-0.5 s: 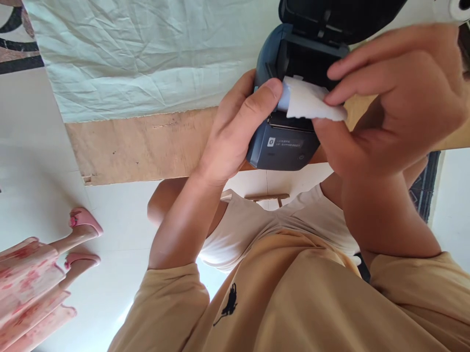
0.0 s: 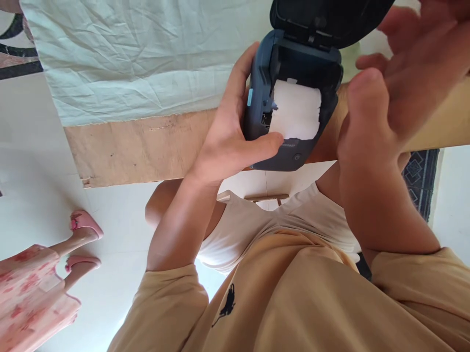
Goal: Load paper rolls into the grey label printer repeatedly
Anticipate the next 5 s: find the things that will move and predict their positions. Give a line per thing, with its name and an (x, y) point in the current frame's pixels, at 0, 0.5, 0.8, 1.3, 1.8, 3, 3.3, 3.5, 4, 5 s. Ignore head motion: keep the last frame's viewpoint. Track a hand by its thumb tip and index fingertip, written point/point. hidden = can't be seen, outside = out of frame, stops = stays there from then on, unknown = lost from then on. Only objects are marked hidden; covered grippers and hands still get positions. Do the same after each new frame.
grey label printer: (295, 93) (295, 93) (302, 93) (296, 99) (295, 92) hidden hidden hidden (297, 81) (293, 76)
thin paper roll with wide black core: (296, 108) (293, 109) (297, 129) (295, 141) (289, 138) hidden hidden hidden outside (355, 82)
left hand: (299, 107)/(281, 27) (277, 38)/outside outside (276, 91)/(280, 49) outside/(297, 43) unknown

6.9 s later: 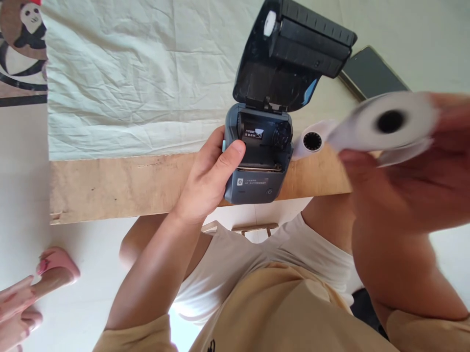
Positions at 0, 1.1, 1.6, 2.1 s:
grey label printer: (261, 139) (258, 142) (264, 152) (268, 155)
thick white paper roll with small core: (382, 125) (261, 158) (263, 191) (263, 188)
left hand: (228, 139)/(253, 139) (253, 182)/(236, 106) (270, 169)/(258, 142) (276, 170)/(260, 141)

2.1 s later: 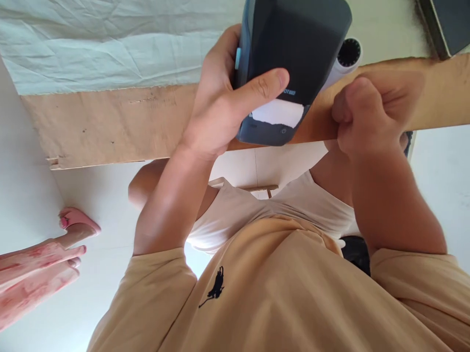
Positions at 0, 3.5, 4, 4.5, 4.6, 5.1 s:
grey label printer: (286, 66) (276, 30) (270, 14) (271, 22) (271, 16) (272, 15)
thin paper roll with wide black core: (344, 59) (344, 59) (344, 59) (344, 59) (344, 59) (348, 36)
thick white paper roll with small core: (278, 112) (276, 71) outside outside stops
left hand: (300, 76)/(275, 52) (261, 12)/(261, 29) (241, 14)/(260, 12) outside outside outside/(258, 26)
right hand: (354, 93)/(352, 122) (302, 68)/(290, 54) outside outside (376, 48)/outside (340, 71)/(334, 20)

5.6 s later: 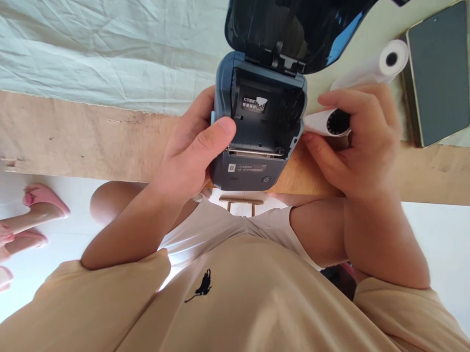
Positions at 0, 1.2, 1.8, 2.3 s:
grey label printer: (261, 110) (249, 116) (260, 116) (261, 127)
thin paper roll with wide black core: (328, 123) (281, 102) (261, 139) (258, 171)
left hand: (243, 73)/(249, 88) (225, 120)/(248, 91) (259, 86)/(245, 47) (251, 170)/(240, 95)
right hand: (305, 140)/(316, 104) (278, 130)/(268, 118) unknown

